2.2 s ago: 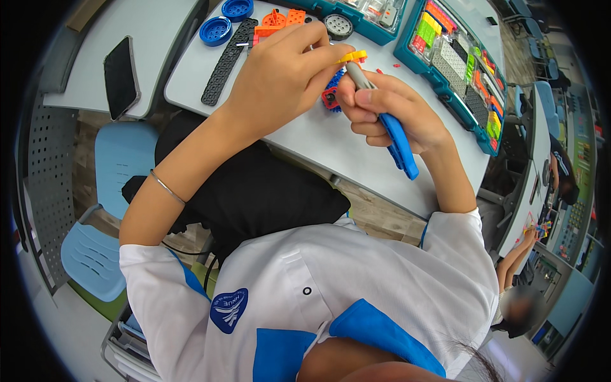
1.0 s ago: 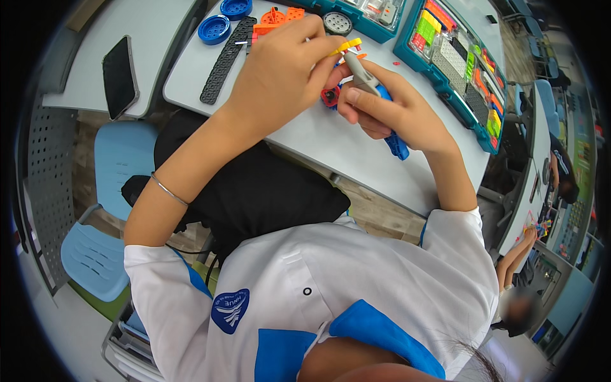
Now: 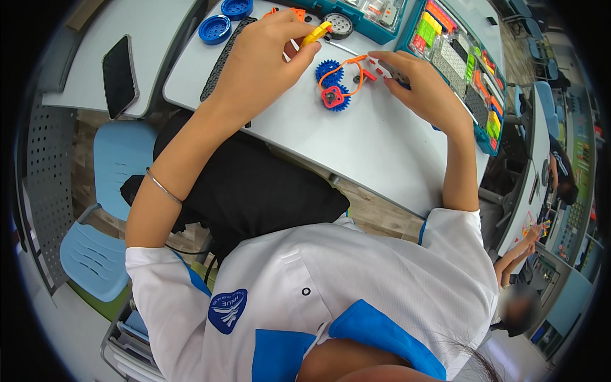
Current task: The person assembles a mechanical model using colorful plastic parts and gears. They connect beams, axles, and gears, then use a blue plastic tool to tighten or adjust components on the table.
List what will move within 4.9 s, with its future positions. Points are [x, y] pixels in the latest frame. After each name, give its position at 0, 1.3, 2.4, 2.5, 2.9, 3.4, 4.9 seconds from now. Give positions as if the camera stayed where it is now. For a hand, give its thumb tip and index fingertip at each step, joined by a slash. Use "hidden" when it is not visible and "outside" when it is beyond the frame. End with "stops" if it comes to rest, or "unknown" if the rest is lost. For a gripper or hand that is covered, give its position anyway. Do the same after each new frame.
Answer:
blue and grey pliers tool: [397, 76] [402, 75] [387, 93] stops
yellow angled beam: [316, 33] [295, 48] hidden hidden [278, 66] hidden hidden
pink square plate: [332, 96] [332, 96] [333, 82] [338, 74] [337, 77] [286, 43] [318, 43]
blue gear: [340, 100] [340, 100] [346, 89] [340, 94] [360, 87] [395, 83] [356, 78]
blue gear: [329, 73] [329, 73] [348, 77] [354, 76] [360, 75] [402, 48] [343, 61]
orange loop with red connector: [352, 73] [352, 73] [352, 68] [355, 68] [350, 68] [377, 62] [352, 61]
left hand: [320, 46]/[314, 34] [292, 59]/[291, 42] [332, 98]/[339, 72] [336, 92]/[341, 65] [342, 89]/[344, 71] [307, 55]/[304, 54] [337, 46]/[334, 38]
right hand: [386, 78]/[376, 54] [384, 74]/[376, 57] [378, 83]/[369, 46] [358, 93]/[347, 46] [341, 99]/[341, 54] [379, 67]/[380, 41] [374, 61]/[367, 42]

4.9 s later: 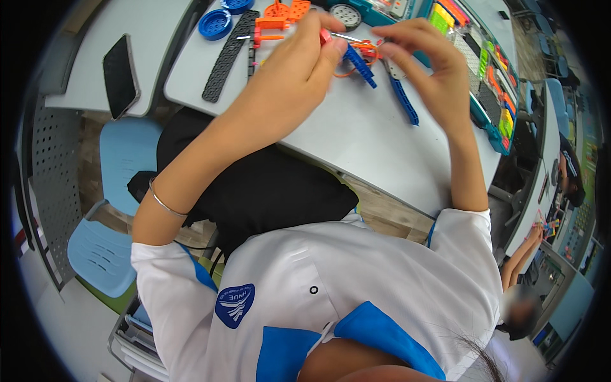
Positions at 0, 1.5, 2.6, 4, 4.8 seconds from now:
pink square plate: [325, 36] [305, 106] stops
blue gear: [366, 73] hidden [363, 69] [385, 72] [374, 52]
blue gear: [351, 55] [348, 53] [351, 53] [350, 44] [337, 24]
short blue beam: hidden hidden hidden [337, 56] [352, 59]
left hand: [345, 39]/[342, 31] [291, 76]/[292, 56] [290, 70]/[291, 58] [344, 37]/[351, 54] [355, 46]/[360, 51]
right hand: [385, 55]/[377, 35] [343, 87]/[338, 74] [353, 69]/[357, 53] [382, 92]/[379, 46] [374, 66]/[369, 39]

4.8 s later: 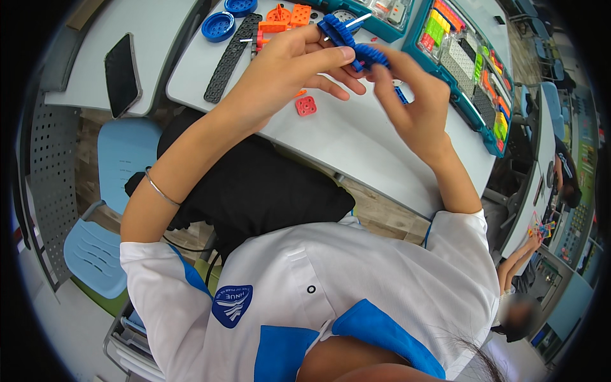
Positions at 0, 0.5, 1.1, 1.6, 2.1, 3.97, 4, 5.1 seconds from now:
blue and grey pliers tool: [400, 94] [400, 94] [400, 94] [400, 94] hidden [379, 91] [382, 88] [371, 94]
blue gear: [372, 57] [350, 104] [344, 105] stops
blue gear: [338, 30] [320, 16] [362, 70] [348, 71] [345, 63] [306, 56] [303, 55] [314, 77]
short blue beam: [351, 63] [326, 45] [350, 72] [336, 84] [322, 96] hidden hidden hidden
left hand: [355, 51]/[359, 56] [334, 22]/[335, 37] [350, 97]/[359, 88] [361, 87]/[371, 79] [355, 68]/[347, 82] [316, 38]/[319, 75] [313, 36]/[316, 73] [333, 50]/[318, 90]
right hand: [373, 71]/[368, 44] [355, 101]/[352, 88] [360, 88]/[356, 47] [372, 76]/[369, 63] [356, 93]/[360, 69] [367, 103]/[378, 73] [368, 101]/[380, 72] [360, 104]/[372, 74]

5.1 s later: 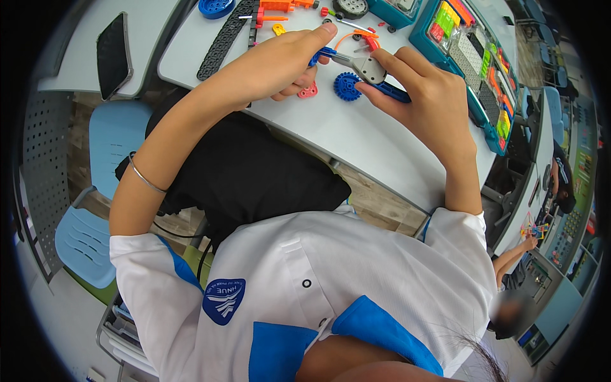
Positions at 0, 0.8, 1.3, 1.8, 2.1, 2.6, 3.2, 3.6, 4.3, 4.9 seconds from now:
blue and grey pliers tool: [376, 78] [407, 69] [371, 63] stops
blue gear: [316, 57] [291, 20] [329, 22] [361, 65] [366, 69] [388, 66] [358, 61] [355, 64] [297, 32] [301, 40]
short blue beam: hidden [267, 37] [311, 53] [346, 63] [349, 61] [337, 57] [322, 52] [324, 58] [280, 47] [285, 66]
small blue pin: hidden hidden hidden hidden hidden hidden [372, 59] [370, 61] [366, 63] [399, 40]
left hand: [339, 30]/[319, 71] outside/[306, 38] [341, 28]/[333, 38] [349, 74]/[342, 63] [343, 73]/[336, 66] outside [368, 75]/[348, 81] [366, 90]/[359, 64] [301, 4]/[319, 26] [322, 28]/[326, 55]
right hand: [363, 88]/[378, 58] [389, 83]/[401, 45] [358, 86]/[368, 37] [348, 90]/[356, 51] [347, 75]/[344, 71] [389, 53]/[366, 72] [347, 89]/[350, 44] [367, 74]/[366, 64] [370, 75]/[372, 70] [396, 47]/[397, 38]

